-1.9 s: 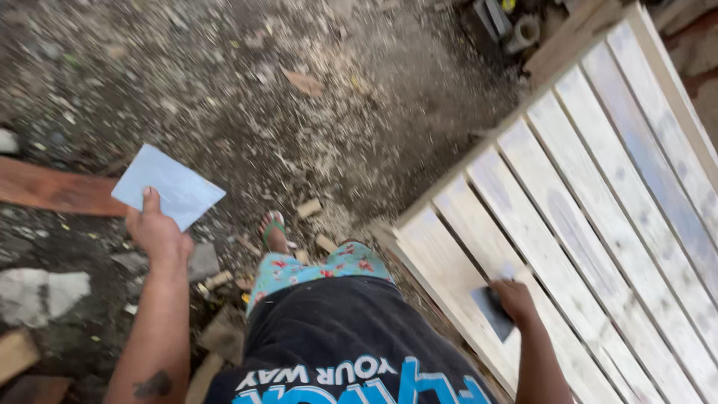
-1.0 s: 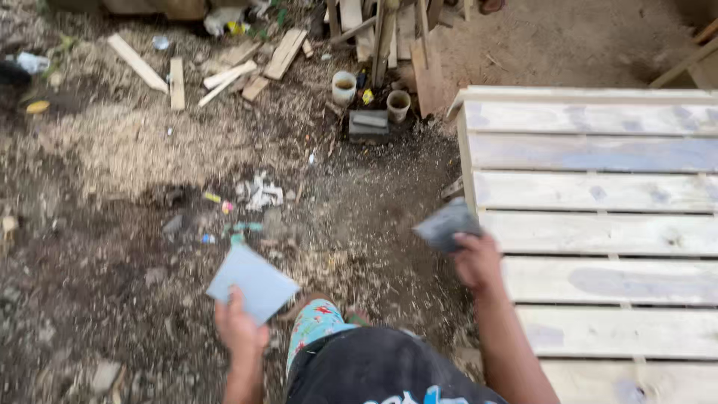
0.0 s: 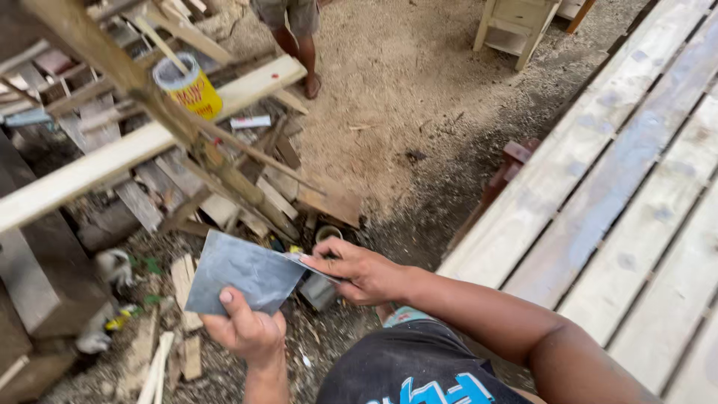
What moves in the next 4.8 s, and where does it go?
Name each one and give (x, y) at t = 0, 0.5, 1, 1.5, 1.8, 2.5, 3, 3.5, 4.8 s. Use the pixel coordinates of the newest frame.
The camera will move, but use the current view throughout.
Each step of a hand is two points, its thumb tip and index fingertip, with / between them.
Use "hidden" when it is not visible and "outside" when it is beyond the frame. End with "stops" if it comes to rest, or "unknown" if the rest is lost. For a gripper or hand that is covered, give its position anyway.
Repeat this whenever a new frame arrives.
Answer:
large gray metal mixing plate: (243, 275) (364, 161) (381, 71) (324, 12) (246, 80) (134, 66) (137, 71) (142, 71) (165, 53)
small metal putty scraper: (312, 266) (374, 100) (426, 57) (399, 9) (339, 16) (184, 40) (179, 19) (193, 35) outside
thin wooden stirring stick: (159, 43) (159, 43) (159, 43) (159, 43) (159, 43) (157, 39) (158, 41) (170, 44) outside
left hand: (224, 290)/(214, 270) (342, 152)/(348, 145) (364, 53)/(372, 53) (301, 18)/(311, 11) (232, 87)/(233, 82) (144, 60)/(149, 63) (147, 66)/(143, 70) (149, 67)/(143, 74) (158, 61)/(156, 62)
right hand: (344, 284)/(310, 275) (381, 77)/(355, 73) (441, 23)/(393, 41) outside/(377, 10) (316, 8)/(314, 17) (152, 41)/(163, 43) (167, 44)/(168, 48) (170, 44)/(174, 48) outside

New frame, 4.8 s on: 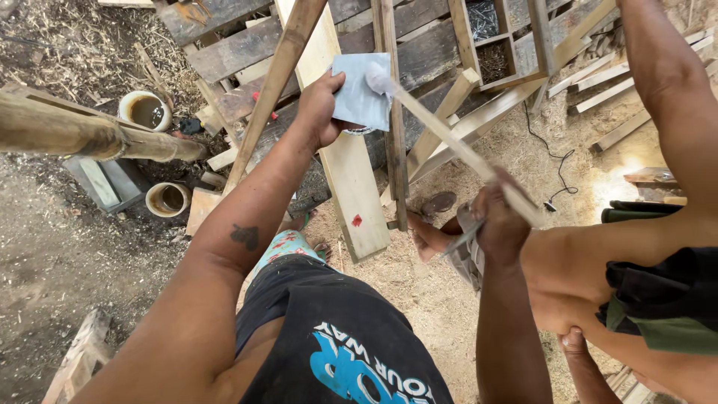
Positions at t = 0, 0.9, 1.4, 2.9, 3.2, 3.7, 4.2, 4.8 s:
large gray metal mixing plate: (361, 90) (349, 90) (261, 142) (210, 374) (222, 368) (167, 390) outside outside
small metal putty scraper: (466, 238) (523, 266) (409, 182) (367, 224) (360, 260) outside outside outside
thin wooden stirring stick: (458, 146) (499, 162) (409, 123) hidden (397, 133) (397, 133) (397, 133) hidden
left hand: (339, 74)/(352, 67) (328, 78)/(348, 77) (238, 135)/(255, 125) (189, 394)/(197, 372) (211, 394)/(201, 364) outside/(161, 396) outside outside
right hand: (496, 181)/(489, 167) (567, 215)/(570, 187) (431, 125)/(433, 118) (363, 227)/(362, 222) (361, 251)/(357, 236) outside outside outside

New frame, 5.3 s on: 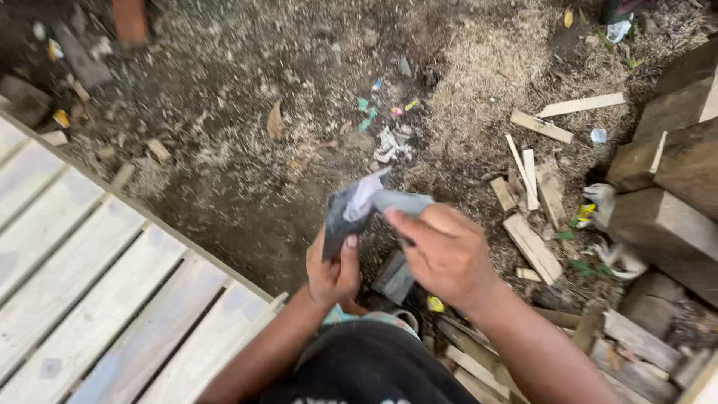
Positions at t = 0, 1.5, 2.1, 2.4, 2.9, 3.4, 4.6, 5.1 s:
large gray metal mixing plate: (352, 210) outside outside outside outside outside outside outside
small metal putty scraper: (402, 204) outside outside outside outside outside outside outside
left hand: (349, 235)/(350, 212) outside outside outside outside outside outside outside
right hand: (407, 240)/(389, 215) outside outside outside outside outside outside outside

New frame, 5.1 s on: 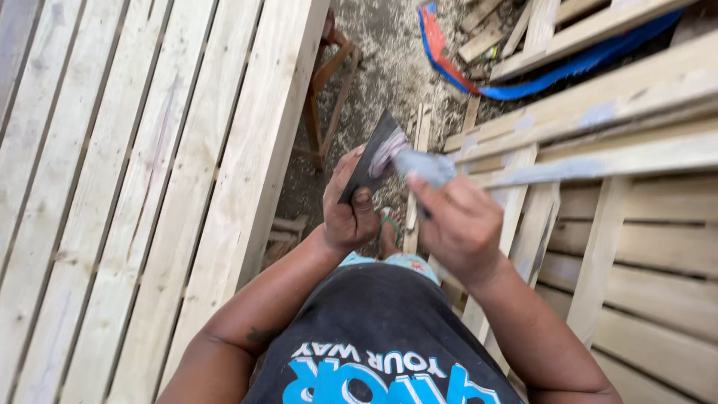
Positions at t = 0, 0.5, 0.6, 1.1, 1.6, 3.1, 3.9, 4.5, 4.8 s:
large gray metal mixing plate: (375, 155) (314, 23) outside outside outside outside outside outside outside
small metal putty scraper: (424, 171) outside outside outside outside outside outside outside outside
left hand: (362, 190)/(359, 158) (281, 50)/(282, 24) (264, 21)/outside outside outside outside outside outside outside
right hand: (423, 201)/(408, 177) (396, 17)/outside (369, 9)/outside outside outside outside outside outside outside

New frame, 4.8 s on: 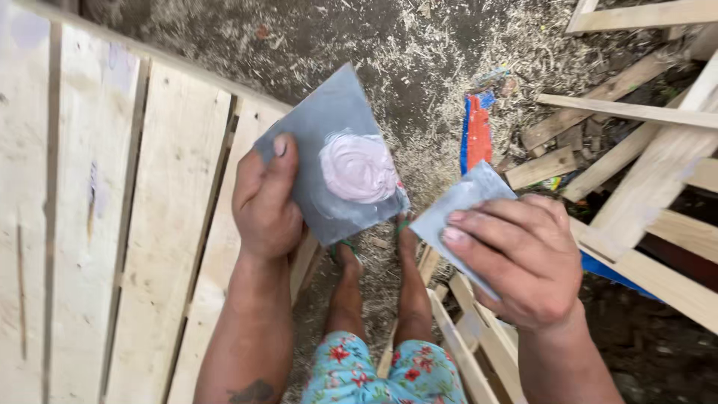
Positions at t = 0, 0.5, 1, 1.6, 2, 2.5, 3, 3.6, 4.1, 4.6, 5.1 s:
large gray metal mixing plate: (337, 155) (314, 157) (257, 147) (258, 148) (227, 141) (288, 163) outside outside (213, 334) (206, 330) (195, 324)
small metal putty scraper: (462, 219) (380, 250) (371, 164) (358, 168) (386, 186) (406, 233) outside outside (348, 340) (302, 345) (304, 341)
left hand: (280, 142)/(315, 145) (234, 154)/(291, 151) (186, 153)/(226, 125) (175, 150)/(219, 121) (159, 152)/(197, 120) (194, 157)/(219, 119) outside outside (170, 324)/(196, 300) (154, 339)/(185, 313) (143, 343)/(173, 315)
right hand: (457, 243)/(459, 229) (392, 266)/(380, 252) (365, 178)/(369, 161) (356, 184)/(359, 162) (383, 191)/(375, 170) (410, 251)/(422, 223) outside outside (359, 342)/(353, 325) (311, 349)/(300, 343) (313, 350)/(303, 332)

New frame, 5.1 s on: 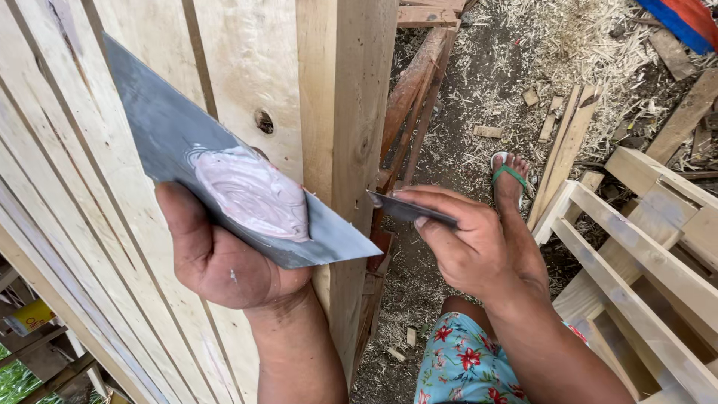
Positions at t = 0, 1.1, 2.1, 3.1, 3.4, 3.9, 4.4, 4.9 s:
large gray metal mixing plate: (233, 180) (251, 165) (244, 166) (237, 168) (237, 166) (244, 155) outside outside
small metal putty scraper: (412, 210) (417, 212) (434, 209) (394, 220) (378, 235) (380, 226) outside outside
left hand: (161, 204)/(192, 161) (176, 183)/(211, 130) (182, 179)/(202, 135) (185, 188)/(207, 161) (188, 190)/(205, 164) (177, 188)/(196, 148) outside outside
right hand: (427, 222)/(407, 196) (431, 180)/(413, 195) (456, 219)/(433, 198) (411, 226)/(388, 210) (398, 254)/(374, 218) (400, 247)/(377, 216) outside outside

